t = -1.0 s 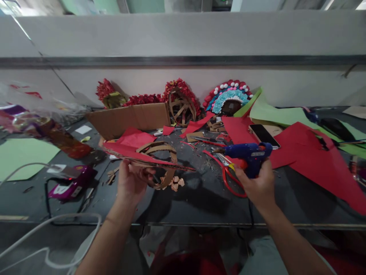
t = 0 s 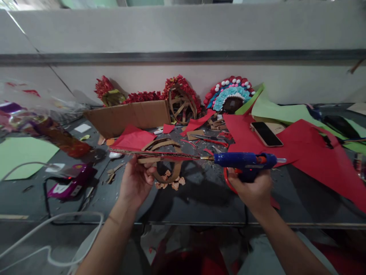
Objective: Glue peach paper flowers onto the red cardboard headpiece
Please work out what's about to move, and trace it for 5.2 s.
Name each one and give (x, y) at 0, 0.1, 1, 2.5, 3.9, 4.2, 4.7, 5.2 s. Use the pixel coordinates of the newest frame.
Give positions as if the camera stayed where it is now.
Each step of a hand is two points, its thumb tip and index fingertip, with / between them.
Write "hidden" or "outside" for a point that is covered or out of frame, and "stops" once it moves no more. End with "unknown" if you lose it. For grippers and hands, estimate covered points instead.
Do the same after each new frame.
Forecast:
red cardboard headpiece: (157, 159) (157, 159) (156, 157) (152, 152) (154, 154) stops
blue hot glue gun: (246, 162) (246, 162) (248, 162) (254, 146) (244, 156) stops
peach paper flower: hidden hidden hidden hidden (207, 164) (216, 156) (214, 149) (208, 150)
right hand: (229, 169)/(240, 169) (230, 168)/(241, 169) (233, 168)/(242, 168) (239, 158)/(259, 149) (210, 166)/(208, 153) (219, 155)/(214, 151) (220, 145)/(220, 146) (214, 148)/(213, 146)

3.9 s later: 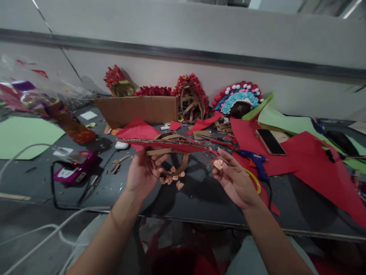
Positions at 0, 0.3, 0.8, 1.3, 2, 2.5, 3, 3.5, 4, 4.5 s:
peach paper flower: (218, 163) (227, 157) (227, 149) (221, 150) (231, 145) (229, 149) (219, 151) stops
right hand: (222, 165)/(220, 152) (231, 156)/(225, 152) (234, 146)/(233, 147) (227, 149)/(225, 146) (238, 144)/(236, 141) (234, 150)/(234, 147) (223, 154)/(224, 148) (223, 154)/(223, 149) stops

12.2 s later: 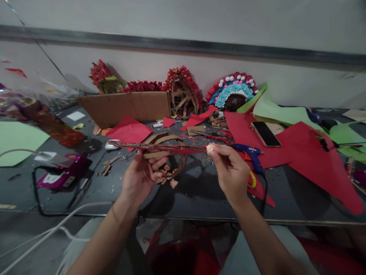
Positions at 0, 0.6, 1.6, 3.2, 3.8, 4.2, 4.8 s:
blue hot glue gun: (251, 153) (251, 153) (251, 153) hidden (249, 151) (254, 145) (277, 147)
peach paper flower: (210, 149) (210, 148) (211, 149) (210, 145) (200, 142) (202, 141) (213, 143)
left hand: (142, 152)/(156, 148) (142, 152)/(155, 147) (142, 152)/(156, 147) (139, 152)/(151, 149) (136, 153)/(146, 149) (138, 153)/(148, 148) (144, 153)/(154, 151)
right hand: (213, 154)/(211, 150) (213, 154)/(211, 151) (213, 154)/(211, 150) (246, 141)/(238, 137) (245, 156)/(252, 161) (251, 149)/(254, 153) (244, 155)/(263, 157)

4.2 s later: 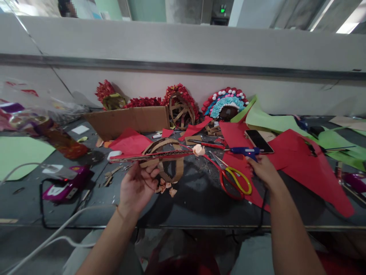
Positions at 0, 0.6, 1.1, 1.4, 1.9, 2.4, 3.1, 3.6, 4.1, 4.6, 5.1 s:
red cardboard headpiece: (154, 158) (158, 160) (158, 161) (158, 161) (158, 161) (158, 161) (154, 161) (144, 152) (143, 151) (145, 150) (151, 153)
blue hot glue gun: (248, 153) (262, 154) (257, 168) (256, 168) (258, 168) (258, 168) (252, 168) (238, 152) (223, 159) (230, 163) (230, 163)
peach paper flower: (198, 150) (207, 152) (210, 152) (210, 152) (211, 152) (211, 152) (208, 151) (190, 135) (192, 137) (193, 138) (198, 142)
peach paper flower: hidden hidden hidden hidden hidden hidden (174, 181) (174, 181) (174, 181) (174, 184) (181, 188)
left hand: (139, 163)/(149, 159) (146, 163)/(154, 161) (145, 164)/(155, 161) (146, 165)/(155, 163) (145, 165)/(155, 162) (146, 165)/(155, 162) (142, 163)/(151, 161) (129, 160)/(138, 156) (128, 157)/(141, 154) (129, 157)/(141, 154) (135, 160)/(148, 155)
right hand: (245, 156)/(248, 160) (235, 163)/(252, 163) (235, 171)/(249, 177) (236, 170)/(248, 176) (240, 169)/(252, 181) (240, 169)/(251, 180) (239, 171)/(251, 173) (231, 161)/(243, 155) (224, 163)/(227, 160) (177, 184)/(170, 183) (187, 191)/(182, 178)

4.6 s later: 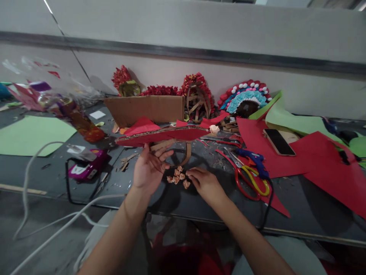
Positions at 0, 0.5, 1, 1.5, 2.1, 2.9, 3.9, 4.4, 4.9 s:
red cardboard headpiece: (164, 138) (169, 141) (181, 149) (182, 149) (182, 150) stops
peach paper flower: (214, 130) (219, 135) (233, 150) hidden hidden hidden hidden hidden hidden
peach paper flower: (188, 175) (210, 180) (252, 152) (239, 152) (238, 151) (236, 155) stops
left hand: (148, 144)/(161, 142) (153, 147)/(167, 144) (164, 151)/(180, 151) (166, 150)/(182, 150) (166, 152)/(182, 152) (167, 151)/(182, 156) (166, 151)/(177, 154) (165, 151)/(178, 154) (167, 151)/(182, 155)
right hand: (191, 176)/(184, 174) (215, 184)/(211, 170) (256, 160)/(256, 150) (241, 161)/(243, 156) (241, 159)/(243, 153) (239, 162)/(238, 157) stops

